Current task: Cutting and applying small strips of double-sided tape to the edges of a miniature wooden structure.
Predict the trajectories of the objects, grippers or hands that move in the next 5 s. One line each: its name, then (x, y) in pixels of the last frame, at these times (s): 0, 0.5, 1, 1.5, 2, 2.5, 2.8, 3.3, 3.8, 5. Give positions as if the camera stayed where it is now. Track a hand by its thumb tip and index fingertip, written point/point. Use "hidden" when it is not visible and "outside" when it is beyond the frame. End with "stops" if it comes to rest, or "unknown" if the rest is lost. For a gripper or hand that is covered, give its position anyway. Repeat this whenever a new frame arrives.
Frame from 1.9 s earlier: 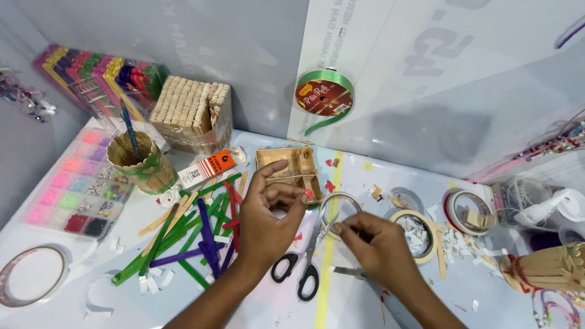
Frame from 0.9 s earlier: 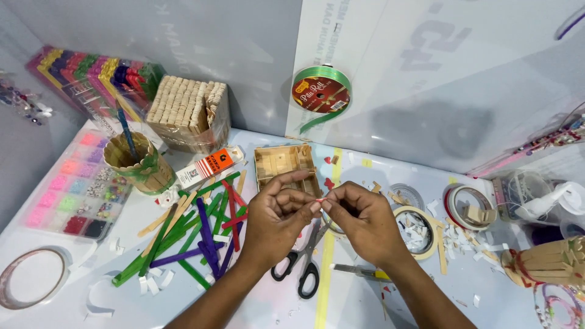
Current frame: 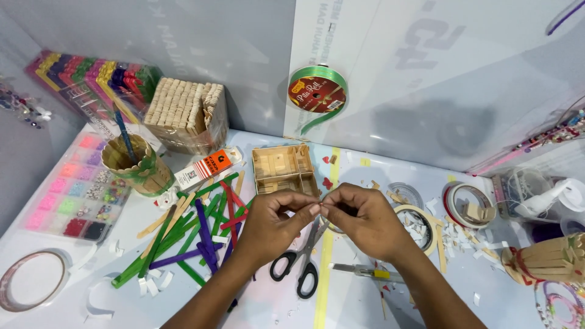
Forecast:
small red heart cutout: (320, 204) (314, 205) (310, 200) (311, 199) (311, 200) (307, 199) (305, 198) (304, 196) (304, 195) (295, 193)
yellow and clear utility knife: (373, 272) (373, 272) (373, 272) (373, 272) (373, 272) (373, 272) (373, 272) (373, 272) (373, 272) (353, 271)
left hand: (320, 207)/(320, 199) (311, 208)/(314, 204) (306, 201)/(309, 200) (309, 203)/(314, 184) (307, 200)/(311, 192) (304, 199)/(308, 191) (301, 198)/(306, 190) (299, 197)/(303, 189) (299, 196)/(303, 188) (294, 192)/(299, 182)
right hand: (325, 208)/(323, 214) (342, 205)/(331, 196) (363, 220)/(355, 211) (397, 226)/(385, 222) (407, 231)/(396, 223) (411, 226)/(408, 221) (414, 226)/(412, 223) (457, 219)/(458, 213) (481, 222)/(485, 214) (350, 272)/(351, 266)

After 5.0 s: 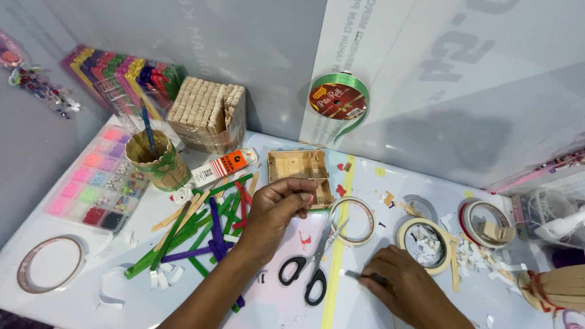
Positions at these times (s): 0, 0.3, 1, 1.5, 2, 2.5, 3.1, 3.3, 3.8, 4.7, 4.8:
small red heart cutout: (311, 198) (318, 193) (325, 209) (328, 222) stops
yellow and clear utility knife: (377, 280) (376, 283) (387, 227) (379, 221) stops
left hand: (309, 197)/(316, 187) (315, 197)/(323, 183) (323, 211)/(329, 207) (326, 223)/(331, 220) (327, 229)/(331, 223) stops
right hand: (360, 282)/(362, 276) (367, 284)/(371, 285) (346, 234)/(347, 226) (340, 231)/(343, 221) (338, 235)/(338, 224) (335, 235)/(338, 223) (336, 236)/(336, 227) (337, 236)/(337, 227) (335, 237)/(337, 225) (339, 230)/(337, 223) (338, 231)/(337, 222)

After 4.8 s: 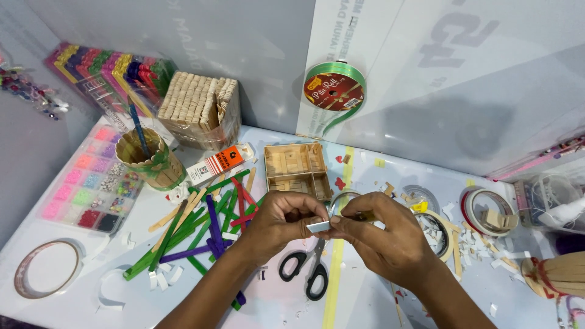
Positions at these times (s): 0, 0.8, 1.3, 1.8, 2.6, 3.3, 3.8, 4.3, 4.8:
small red heart cutout: (324, 219) (325, 218) (324, 220) (325, 219) (331, 222) (332, 215) (330, 211) (330, 199) (327, 199)
yellow and clear utility knife: (373, 217) (373, 214) (373, 216) (371, 215) (373, 218) (368, 214) (368, 215) (365, 225) (357, 228)
left hand: (324, 224)/(326, 220) (323, 228)/(327, 219) (323, 225)/(326, 219) (326, 229)/(328, 221) (328, 222)/(329, 218) (331, 216)/(327, 216) (330, 213)/(327, 213) (332, 210)/(329, 202) (324, 201)/(324, 203)
right hand: (336, 227)/(334, 218) (336, 230)/(342, 217) (334, 232)/(337, 216) (334, 229)/(337, 216) (343, 221)/(336, 207) (338, 211)/(331, 213) (333, 215)/(333, 215) (337, 200)/(336, 204) (328, 206)/(328, 209)

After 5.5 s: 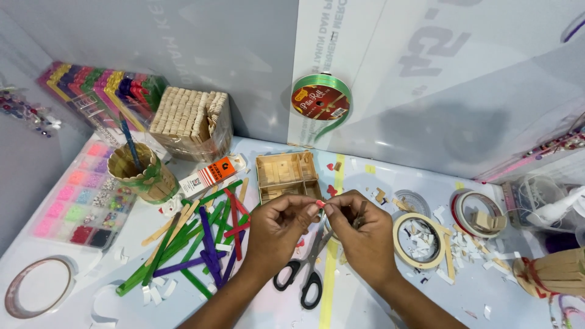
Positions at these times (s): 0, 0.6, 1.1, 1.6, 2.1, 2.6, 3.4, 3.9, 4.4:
small red heart cutout: (320, 204) (310, 202) (315, 211) (318, 221) stops
left hand: (316, 209)/(318, 204) (306, 201)/(311, 203) (312, 210)/(318, 211) (315, 216)/(325, 217) (315, 219)/(326, 220) stops
right hand: (329, 206)/(326, 214) (323, 213)/(325, 204) (341, 208)/(333, 211) (333, 218)/(323, 209) (332, 218)/(321, 211) (332, 221)/(321, 211) stops

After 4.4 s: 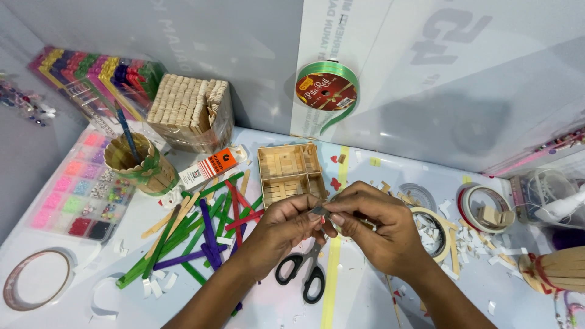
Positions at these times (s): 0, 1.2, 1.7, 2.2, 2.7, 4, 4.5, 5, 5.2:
yellow and clear utility knife: (361, 221) (360, 205) (359, 207) (358, 206) (357, 205) (367, 212) (364, 217) (365, 215) (366, 212)
right hand: (335, 219)/(325, 205) (338, 220)/(347, 228) (334, 221)/(340, 226) (334, 221)/(340, 226) (334, 221)/(341, 226) (347, 211)/(349, 203) (334, 219)/(334, 211) (340, 209)/(343, 208) (345, 208)/(349, 201)

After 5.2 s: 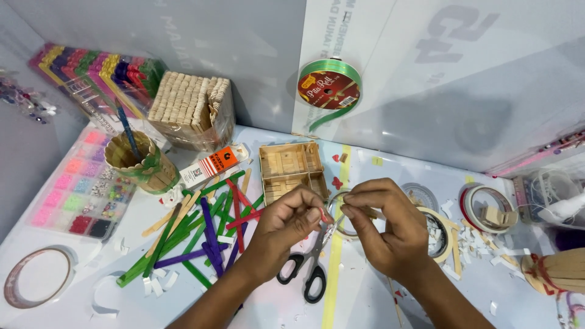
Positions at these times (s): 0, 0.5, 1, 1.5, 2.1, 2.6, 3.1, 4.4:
small red heart cutout: (325, 218) (317, 203) (326, 207) (324, 205) (307, 190) (322, 207) (327, 216) (340, 231)
yellow and clear utility knife: (368, 212) (363, 213) (363, 222) (364, 225) (375, 276) (367, 297) stops
left hand: (317, 211)/(322, 217) (310, 200)/(309, 207) (308, 198)/(318, 198) (324, 209)/(319, 197) (302, 191)/(298, 180) (318, 206)/(311, 191) (326, 214)/(319, 191) (344, 233)/(332, 223)
right hand: (347, 208)/(351, 201) (330, 210)/(331, 202) (331, 206)/(335, 216) (332, 206)/(335, 212) (346, 255)/(343, 249) (342, 231)/(346, 213) (331, 224)/(330, 217) (346, 236)/(341, 241)

